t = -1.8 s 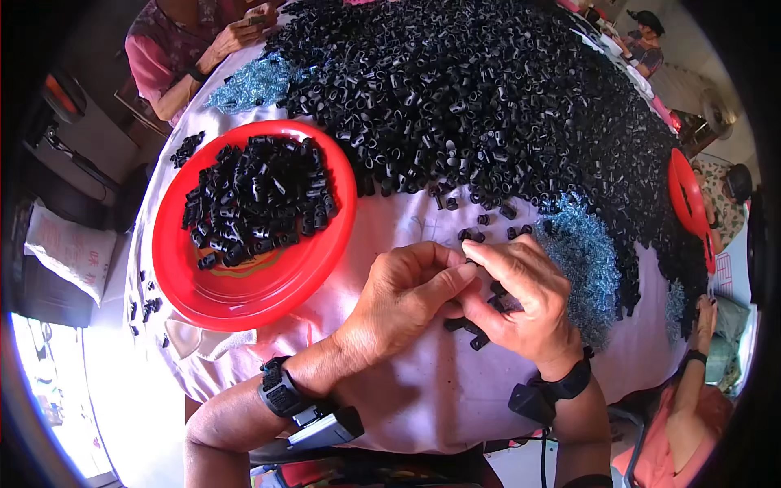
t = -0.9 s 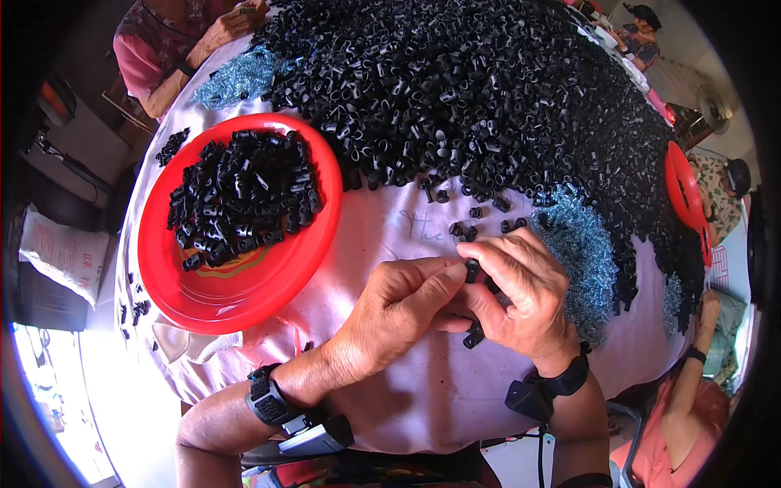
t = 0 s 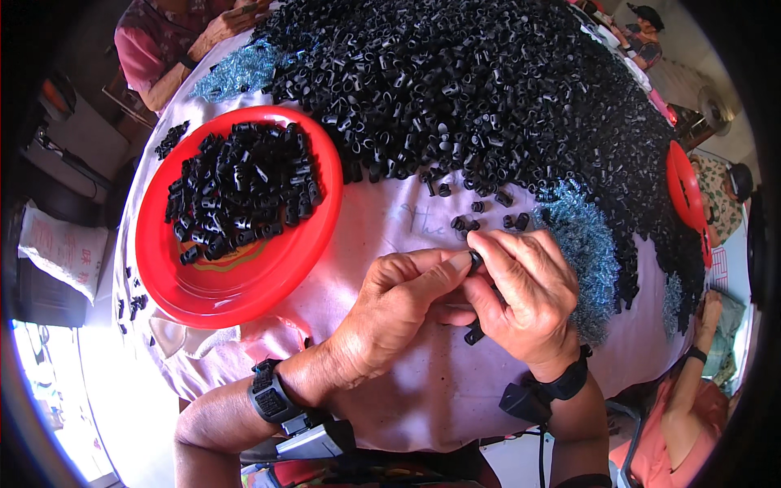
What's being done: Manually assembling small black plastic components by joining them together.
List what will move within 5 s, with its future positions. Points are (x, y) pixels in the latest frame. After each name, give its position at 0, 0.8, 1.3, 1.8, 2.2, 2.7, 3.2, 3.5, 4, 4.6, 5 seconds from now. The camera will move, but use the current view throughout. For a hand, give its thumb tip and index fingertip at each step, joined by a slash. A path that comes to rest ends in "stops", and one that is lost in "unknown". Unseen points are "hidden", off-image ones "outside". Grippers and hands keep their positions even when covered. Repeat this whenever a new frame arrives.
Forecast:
black plastic cord lock: (475, 260) (489, 256) (254, 181) hidden hidden hidden hidden hidden hidden hidden hidden
left hand: (460, 255)/(482, 271) (469, 247)/(490, 263) (245, 214)/(249, 180) (423, 202)/(427, 190) (448, 205)/(448, 187) (455, 216)/(448, 180) (120, 261)/(121, 247) (137, 291)/(136, 280) (308, 331)/(298, 320) (137, 299)/(131, 292) (171, 294)/(170, 270)
right hand: (472, 274)/(475, 232) (486, 261)/(487, 225) (469, 255)/(476, 249) (469, 253)/(477, 251) (479, 252)/(482, 251) (479, 254)/(480, 251) (446, 304)/(459, 283) (456, 278)/(463, 260) (480, 247)/(492, 250) (504, 229)/(507, 220) (519, 231)/(520, 229)

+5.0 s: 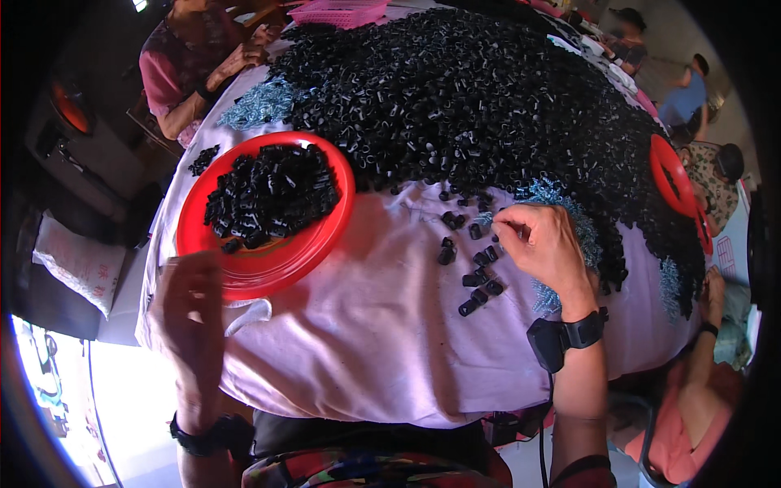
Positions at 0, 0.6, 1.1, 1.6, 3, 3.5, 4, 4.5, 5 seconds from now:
small metal spring: (487, 220) (474, 232) hidden hidden (468, 216) (459, 237) (457, 243) (457, 245) hidden
left hand: (209, 276)/(211, 256) (421, 301)/(438, 264) (426, 270)/(440, 243) (429, 269)/(442, 237) (459, 259)/(455, 247) (439, 238)/(447, 235) (435, 234)/(449, 230) (440, 238)/(452, 237) (432, 242)/(445, 240)
right hand: (501, 225)/(502, 224) (485, 236)/(483, 226) (477, 221)/(479, 218) (481, 233)/(479, 225) (479, 218)/(474, 214) (469, 239)/(468, 232) (470, 249)/(468, 237) (467, 248)/(466, 237) (463, 238)/(450, 219)

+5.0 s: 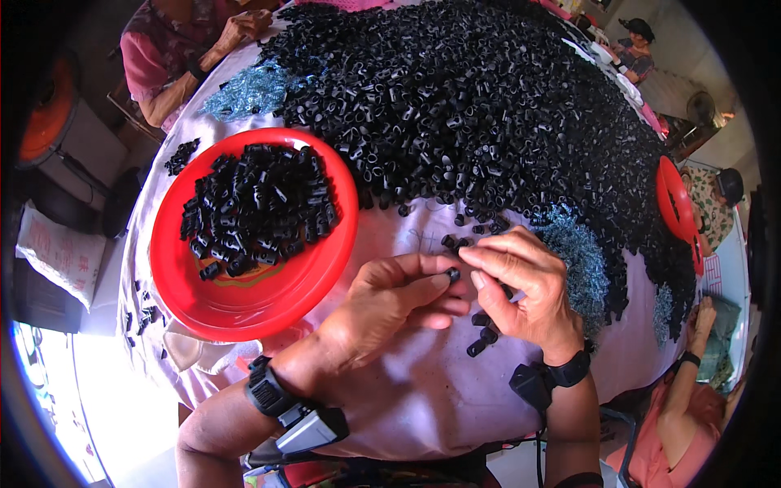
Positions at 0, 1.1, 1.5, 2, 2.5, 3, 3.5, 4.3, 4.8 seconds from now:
black plastic plunger: (453, 274) (436, 277) (438, 277) (437, 282) (437, 282) hidden hidden hidden hidden
left hand: (444, 274)/(456, 267) (428, 279)/(438, 267) (431, 283)/(442, 270) (433, 290)/(437, 277) (440, 293)/(435, 280) (437, 276)/(442, 267) (443, 268)/(455, 272) (444, 277)/(460, 301) (438, 267)/(462, 284)
right hand: (477, 271)/(467, 251) (454, 276)/(440, 259) (457, 279)/(454, 261) (455, 283)/(451, 270) (454, 283)/(452, 271) (451, 294)/(448, 256) (443, 297)/(445, 248) (447, 294)/(444, 255) (452, 289)/(450, 251)

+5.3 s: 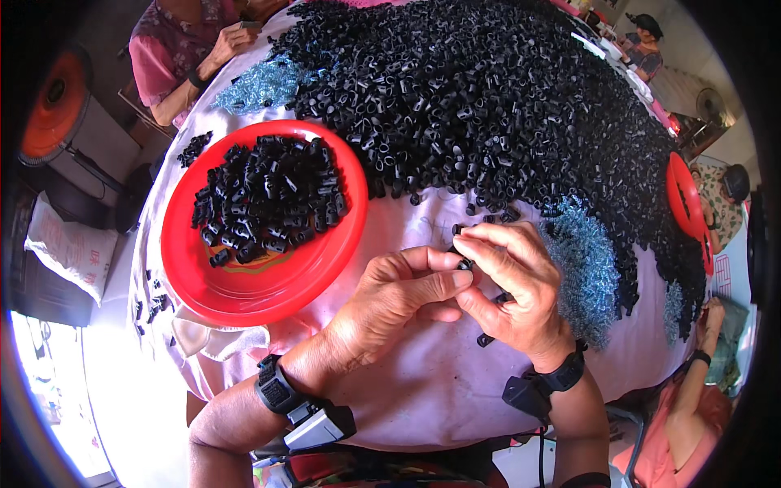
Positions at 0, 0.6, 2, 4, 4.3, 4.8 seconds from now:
left hand: (457, 267)/(468, 267) (465, 272)/(479, 282) (467, 268)/(464, 252) (456, 259)/(467, 252) (458, 268)/(472, 257) (445, 254)/(464, 241)
right hand: (458, 284)/(459, 235) (461, 287)/(462, 239) (482, 262)/(482, 259) (482, 265)/(478, 252) (481, 267)/(473, 250) (498, 253)/(485, 230)

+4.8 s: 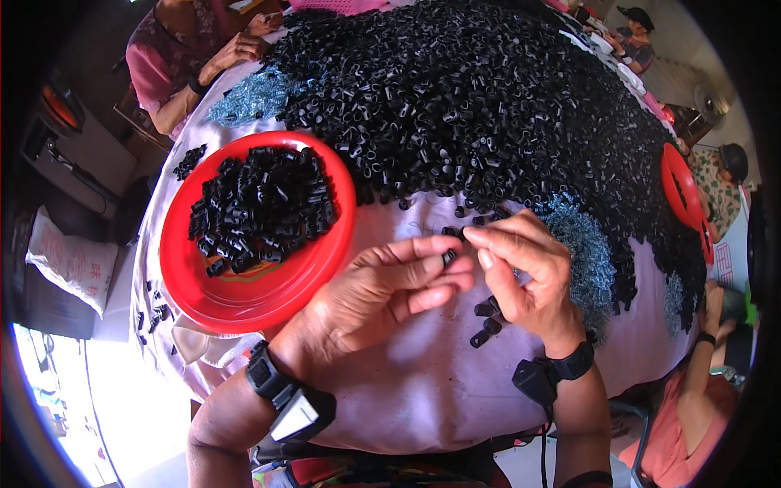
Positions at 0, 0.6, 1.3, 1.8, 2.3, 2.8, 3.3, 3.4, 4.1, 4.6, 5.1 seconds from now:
black plastic plunger: (449, 256) (437, 262) (441, 263) (445, 267) (445, 268) (445, 277) hidden hidden hidden hidden hidden
black plastic cord lock shell: hidden hidden (465, 252) (459, 260) (458, 265) (457, 275) (450, 263) (447, 261) (451, 262) (455, 262) (454, 270)
left hand: (433, 256)/(452, 242) (432, 268)/(447, 254) (433, 267)/(448, 254) (441, 272)/(450, 256) (442, 272)/(449, 262) (442, 288)/(443, 276) (445, 269)/(447, 263) (442, 265)/(447, 259) (443, 258)/(453, 264) (435, 255)/(458, 271) (446, 270)/(467, 287)
right hand: (486, 253)/(471, 230) (471, 260)/(458, 244) (470, 258)/(461, 234) (466, 263)/(461, 245) (465, 270)/(464, 252) (465, 278)/(463, 266) (462, 274)/(458, 250) (459, 280)/(453, 249) (450, 285)/(450, 235) (455, 280)/(450, 237) (453, 286)/(447, 248)

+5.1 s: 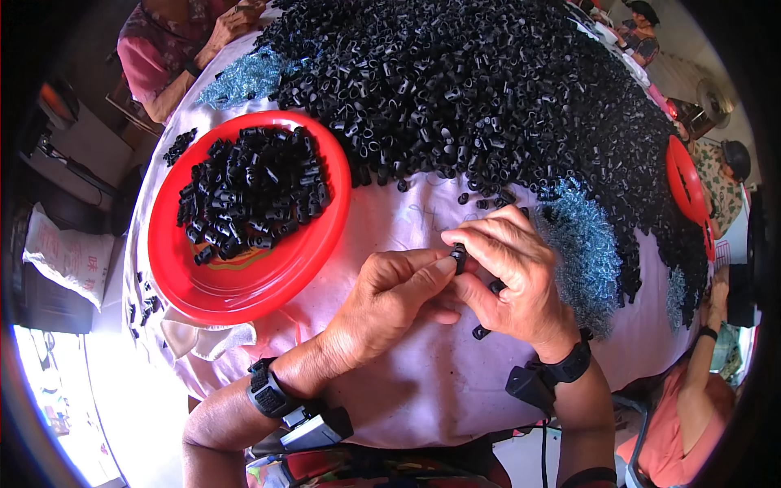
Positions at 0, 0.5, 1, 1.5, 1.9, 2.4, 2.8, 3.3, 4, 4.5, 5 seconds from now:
black plastic cord lock shell: (458, 257) (454, 252) (461, 259) (459, 260) (465, 255) (463, 259) (459, 256) (472, 245) (258, 168) hidden hidden
left hand: (449, 257)/(471, 275) (450, 249)/(470, 276) (446, 254)/(473, 272) (446, 253)/(473, 278) (442, 247)/(473, 261) (457, 264)/(469, 261) (444, 251)/(455, 259) (423, 232)/(450, 249) (227, 175)/(278, 171) (400, 211)/(420, 207) (445, 209)/(461, 191)
right hand: (456, 273)/(450, 234) (447, 279)/(447, 232) (452, 273)/(458, 232) (453, 274)/(455, 236) (450, 276)/(455, 221) (456, 276)/(451, 228) (452, 274)/(456, 225) (466, 256)/(475, 214) (509, 206)/(526, 227) (482, 239)/(488, 232) (485, 244)/(481, 238)

